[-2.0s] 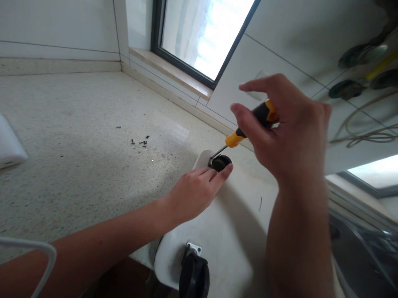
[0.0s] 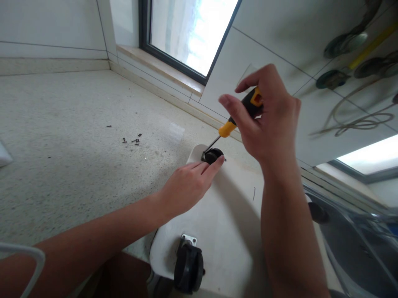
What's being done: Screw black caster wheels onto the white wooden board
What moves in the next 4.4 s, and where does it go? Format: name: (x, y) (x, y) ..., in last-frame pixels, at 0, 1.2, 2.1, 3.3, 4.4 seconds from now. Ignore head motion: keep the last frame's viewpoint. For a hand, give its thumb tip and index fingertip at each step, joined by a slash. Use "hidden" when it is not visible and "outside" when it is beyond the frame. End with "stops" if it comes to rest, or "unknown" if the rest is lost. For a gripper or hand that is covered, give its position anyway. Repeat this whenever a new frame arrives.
yellow and black screwdriver: (235, 119) (237, 120) (233, 119) (224, 128) (229, 142)
right hand: (231, 98)/(232, 87) (229, 103)/(235, 94) (226, 114)/(232, 99) (217, 124)/(217, 107) (217, 126)/(223, 125)

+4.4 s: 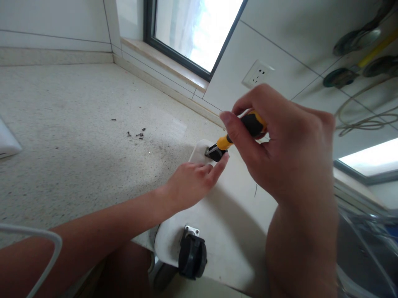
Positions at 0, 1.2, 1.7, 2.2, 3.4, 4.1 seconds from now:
yellow and black screwdriver: (236, 135) (251, 114) outside outside outside outside
small dark screw: hidden hidden hidden hidden (281, 244) (292, 227)
left hand: (208, 172)/(224, 158) (207, 171)/(224, 154) (184, 130)/(180, 125) (149, 139)/(142, 135) (287, 257)/(278, 235) (202, 294)/(231, 249)
right hand: (226, 119)/(231, 118) (255, 110)/(261, 77) outside unknown

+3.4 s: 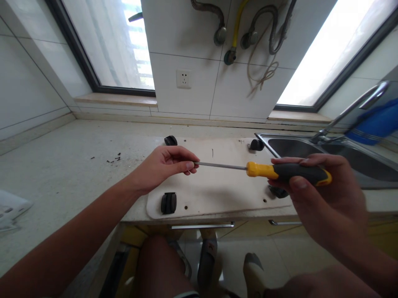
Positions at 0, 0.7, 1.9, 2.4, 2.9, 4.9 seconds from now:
yellow and black screwdriver: (274, 171) (279, 165) (232, 187) (215, 191) (212, 193) hidden
black caster wheel: (169, 203) (169, 203) (164, 195) (165, 194) (165, 193) (164, 197)
small dark screw: (197, 163) (200, 152) (179, 197) (172, 200) (170, 200) hidden
left hand: (197, 166)/(197, 161) (173, 212)/(190, 187) (162, 205)/(173, 197) (159, 204)/(175, 197) (160, 203)/(174, 196) (154, 272)/(154, 269)
right hand: (286, 181)/(304, 165) (294, 171)/(302, 157) (237, 191)/(246, 173) (220, 201)/(222, 178) (218, 203)/(219, 181) unknown

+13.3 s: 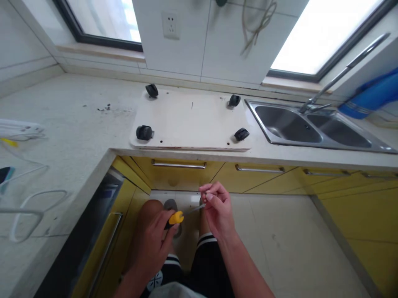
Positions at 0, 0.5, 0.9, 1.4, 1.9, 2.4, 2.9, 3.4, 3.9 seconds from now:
yellow and black screwdriver: (176, 218) (172, 220) (170, 218) (166, 215) (163, 215) (161, 217) (158, 219) (160, 218) (155, 216)
small dark screw: (205, 193) (205, 194) (203, 197) (198, 203) (195, 211) (192, 213) (192, 214) (193, 208) hidden
left hand: (175, 223)/(177, 214) (172, 227)/(175, 218) (170, 223)/(173, 215) (166, 221)/(169, 212) (162, 221)/(166, 212) (159, 223)/(163, 213) (156, 225)/(160, 214) (158, 224)/(161, 213) (153, 223)/(156, 213)
right hand: (205, 193)/(209, 195) (207, 194)/(212, 194) (202, 192)/(210, 191) (195, 207)/(206, 194) (192, 221)/(199, 205) (191, 225)/(197, 208) (190, 225)/(193, 211) (187, 221)/(184, 202) (182, 149)/(179, 143)

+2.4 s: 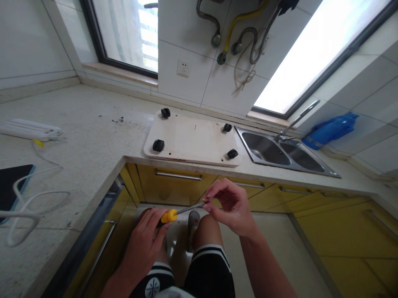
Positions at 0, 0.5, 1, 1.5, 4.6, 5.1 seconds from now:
left hand: (168, 221)/(171, 214) (166, 222)/(169, 214) (168, 221)/(170, 213) (162, 222)/(163, 214) unknown
right hand: (203, 212)/(210, 197) (204, 210)/(207, 200) (202, 208)/(201, 195) (187, 162)/(184, 156) unknown

